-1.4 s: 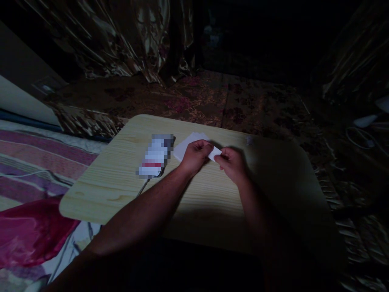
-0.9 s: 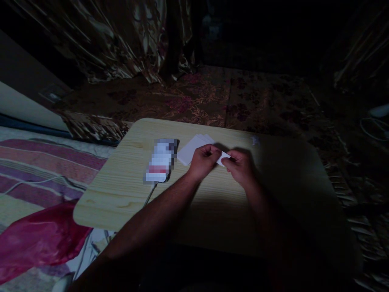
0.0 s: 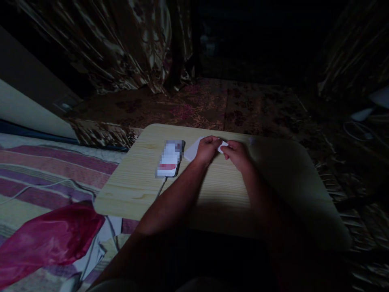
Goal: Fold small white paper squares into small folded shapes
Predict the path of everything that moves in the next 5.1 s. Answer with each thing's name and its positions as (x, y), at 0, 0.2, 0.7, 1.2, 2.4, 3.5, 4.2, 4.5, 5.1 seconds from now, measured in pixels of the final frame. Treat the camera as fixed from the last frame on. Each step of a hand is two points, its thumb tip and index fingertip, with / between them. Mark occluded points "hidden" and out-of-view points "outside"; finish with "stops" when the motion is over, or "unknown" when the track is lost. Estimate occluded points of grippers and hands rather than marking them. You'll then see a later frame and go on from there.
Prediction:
right hand: (221, 148)/(224, 152) (221, 147)/(224, 151) (227, 142)/(226, 143) (225, 144)/(226, 143) (222, 148)/(224, 145) (226, 141)/(227, 142) stops

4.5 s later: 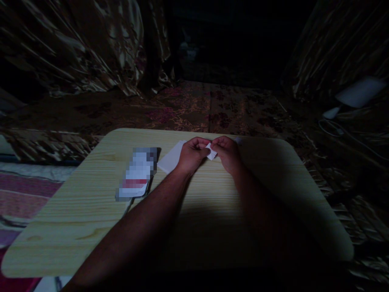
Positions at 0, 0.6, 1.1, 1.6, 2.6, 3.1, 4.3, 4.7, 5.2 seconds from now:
left hand: (212, 152)/(209, 144) (212, 152)/(209, 145) (212, 152)/(209, 145) (210, 147)/(209, 146) (208, 142)/(206, 147) (207, 144)/(206, 147) (206, 143)/(205, 146) stops
right hand: (210, 145)/(214, 143) (210, 145)/(214, 144) (210, 145)/(214, 144) (210, 147)/(213, 145) (209, 147)/(210, 147) stops

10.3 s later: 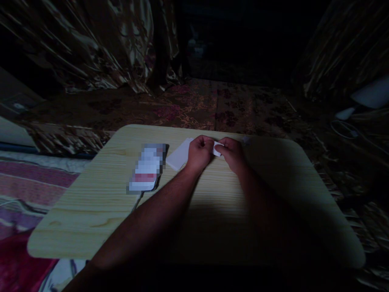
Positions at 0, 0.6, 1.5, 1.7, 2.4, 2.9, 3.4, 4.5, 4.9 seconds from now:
folded white paper square: (218, 148) (218, 147) (218, 146) (219, 146) (219, 147) (219, 148) (219, 147) (218, 140) (215, 138)
right hand: (215, 147)/(217, 147) (215, 149)/(216, 149) (216, 149)/(216, 149) (216, 148)/(217, 148) (216, 148)/(216, 149) (216, 150)/(217, 151) (215, 149)/(217, 151) (219, 142)/(222, 145) (220, 140)/(222, 140)

